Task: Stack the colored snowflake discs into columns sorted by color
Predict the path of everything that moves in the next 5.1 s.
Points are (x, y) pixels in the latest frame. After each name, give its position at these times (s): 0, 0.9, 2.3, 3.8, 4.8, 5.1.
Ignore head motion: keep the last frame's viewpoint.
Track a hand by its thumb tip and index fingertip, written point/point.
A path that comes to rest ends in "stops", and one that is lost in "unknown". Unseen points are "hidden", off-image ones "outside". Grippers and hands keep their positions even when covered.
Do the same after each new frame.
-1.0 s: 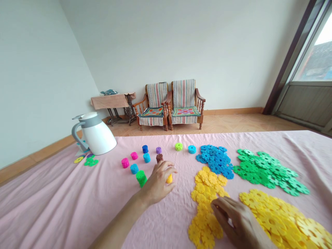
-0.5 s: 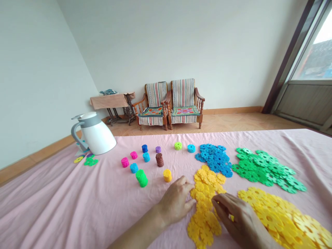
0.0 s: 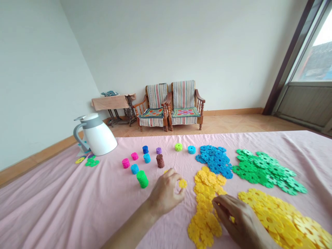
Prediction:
yellow snowflake disc: (183, 183) (169, 178) (168, 173) stops
yellow snowflake disc: hidden hidden hidden (180, 216) (180, 169) (179, 170)
left hand: (180, 190)/(184, 184) (170, 180)/(175, 180) (163, 212)/(171, 218) (154, 199)/(160, 200) stops
right hand: (215, 207)/(218, 216) (214, 206)/(214, 212) (198, 227)/(191, 222) (187, 222)/(179, 218) (183, 170)/(182, 166) (186, 169)/(184, 165)

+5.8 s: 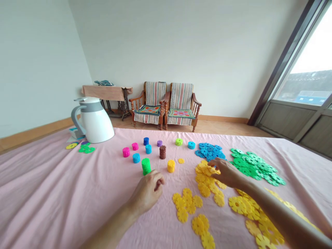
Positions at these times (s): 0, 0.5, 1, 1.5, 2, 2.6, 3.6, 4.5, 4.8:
yellow snowflake disc: (214, 171) (215, 170) (202, 162) (181, 161) (181, 161) (181, 161) (181, 161) hidden hidden
yellow snowflake disc: (198, 201) (198, 201) (198, 201) (198, 201) (198, 201) (198, 201) (199, 193) (181, 161) (181, 161)
left hand: (157, 187)/(163, 187) (158, 188)/(165, 189) (160, 189)/(167, 188) (159, 189)/(167, 189) (160, 189)/(167, 190) (175, 203)/(182, 196) stops
right hand: (213, 174)/(208, 168) (215, 173)/(212, 171) (203, 166)/(203, 162) (184, 163)/(183, 160) (197, 168)/(195, 168) (208, 192)/(207, 200) (200, 190)/(199, 191) (185, 157)/(185, 156) (188, 159)/(185, 158)

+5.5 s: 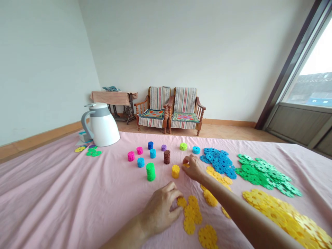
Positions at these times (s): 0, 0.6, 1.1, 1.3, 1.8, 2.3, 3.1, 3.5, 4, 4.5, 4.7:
yellow snowflake disc: (182, 202) (182, 202) (181, 201) (179, 191) (189, 162) (186, 164) stops
left hand: (180, 210)/(186, 203) (180, 211)/(186, 203) (178, 207)/(181, 201) (175, 199)/(179, 191) (187, 166)/(190, 161) (185, 167)/(187, 164) (186, 161)/(188, 158) (168, 181)/(173, 181) (166, 205)/(176, 207) (167, 208)/(177, 208) (167, 208)/(178, 208)
right hand: (185, 166)/(184, 165) (207, 184)/(206, 186) (220, 199)/(216, 204) (222, 199)/(218, 206) (223, 199)/(219, 206) (222, 200)/(221, 210) (222, 200)/(221, 211) (218, 202)/(213, 210) (192, 180)/(183, 184) (191, 181)/(179, 181) (191, 181)/(180, 182)

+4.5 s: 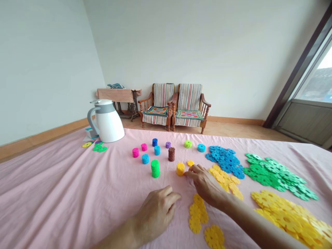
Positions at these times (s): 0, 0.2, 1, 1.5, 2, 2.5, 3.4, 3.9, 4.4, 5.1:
column of yellow discs: (181, 169) (179, 169) (170, 167) stops
yellow snowflake disc: hidden hidden hidden (195, 225) (196, 223) (207, 229) (208, 221) (207, 218) (199, 175) (190, 161)
left hand: (172, 205)/(182, 206) (172, 205)/(182, 206) (171, 205)/(181, 206) (172, 205)/(182, 204) (189, 225)/(200, 212) (196, 226)/(211, 212) (210, 231)/(219, 222) (215, 234)/(221, 223) (200, 180)/(200, 174) (190, 164)/(190, 160)
right hand: (196, 179)/(184, 179) (196, 179)/(185, 180) (183, 176)/(175, 176) (210, 195)/(201, 194) (229, 198)/(217, 194) (228, 199)/(225, 210) (226, 199)/(228, 213) (226, 200)/(228, 214) (227, 200)/(227, 213) (226, 201)/(218, 205)

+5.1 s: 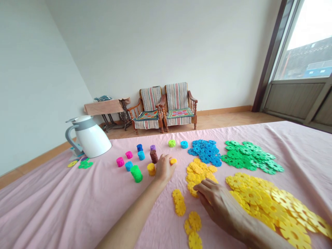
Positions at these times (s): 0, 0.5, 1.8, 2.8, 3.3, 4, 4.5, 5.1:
yellow snowflake disc: hidden hidden (175, 176) (173, 161) (173, 161) hidden hidden hidden
yellow snowflake disc: (176, 194) (176, 194) (176, 194) (176, 194) (176, 191) (173, 159) stops
left hand: (173, 163)/(173, 159) (175, 163)/(174, 162) (173, 183)/(176, 176) (176, 175)/(178, 172) (173, 198)/(180, 191) (171, 162)/(173, 159) (172, 163)/(174, 157) (171, 164)/(178, 162)

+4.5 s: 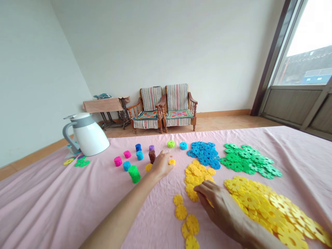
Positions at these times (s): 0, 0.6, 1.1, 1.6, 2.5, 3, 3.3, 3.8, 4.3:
yellow snowflake disc: (194, 196) (194, 196) (194, 196) (193, 194) (171, 161) (172, 161) (172, 161) hidden hidden
yellow snowflake disc: (178, 200) (178, 200) (178, 200) (178, 200) (178, 200) (178, 199) (176, 198) (172, 160) (173, 163)
left hand: (170, 164)/(173, 158) (169, 166)/(177, 163) (173, 167)/(178, 159) (195, 206)/(201, 198) (171, 163)/(172, 160) (173, 207)/(185, 202) (172, 204)/(178, 199) (171, 161)/(171, 159) (171, 166)/(174, 162)
right hand: (199, 192)/(196, 201) (200, 192)/(197, 200) (201, 191)/(198, 199) (211, 179)/(209, 184) (212, 179)/(211, 185) (210, 179)/(208, 185) stops

